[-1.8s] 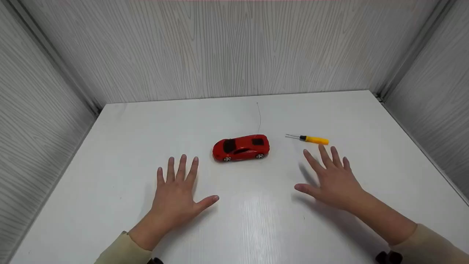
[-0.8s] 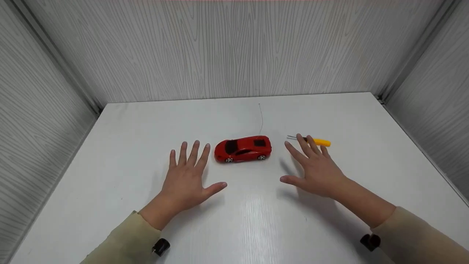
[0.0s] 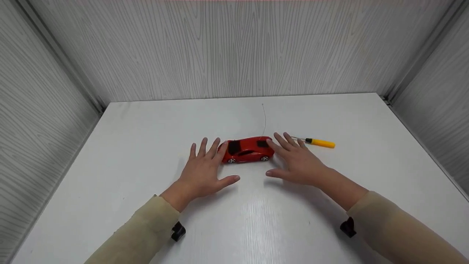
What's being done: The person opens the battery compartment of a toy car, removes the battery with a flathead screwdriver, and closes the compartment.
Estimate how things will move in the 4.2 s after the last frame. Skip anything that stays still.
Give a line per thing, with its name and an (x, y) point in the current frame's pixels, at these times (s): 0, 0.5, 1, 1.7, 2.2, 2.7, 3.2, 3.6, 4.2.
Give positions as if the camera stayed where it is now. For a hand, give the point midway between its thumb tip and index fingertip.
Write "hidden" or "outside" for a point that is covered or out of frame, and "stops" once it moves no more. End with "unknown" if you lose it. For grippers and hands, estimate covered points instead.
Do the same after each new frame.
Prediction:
red toy car: (245, 150) (246, 149) (246, 150) (249, 160) (251, 169) (253, 173) (255, 179) stops

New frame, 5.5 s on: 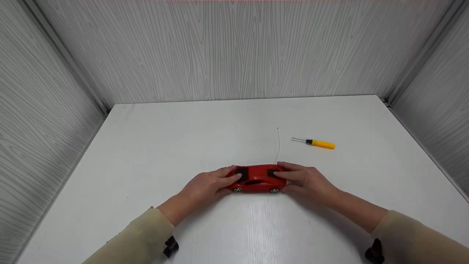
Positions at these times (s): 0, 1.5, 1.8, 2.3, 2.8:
red toy car: (256, 178) (258, 156) stops
left hand: (233, 180) (228, 150) (227, 145) (227, 140) (227, 139)
right hand: (276, 177) (287, 154) (289, 149) (289, 140) (288, 143)

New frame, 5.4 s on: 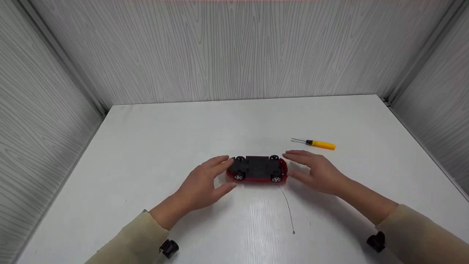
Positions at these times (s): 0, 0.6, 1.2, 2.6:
red toy car: (257, 169) (256, 169) (260, 173) (255, 181)
black battery cover: (257, 167) (256, 167) (259, 170) (257, 179)

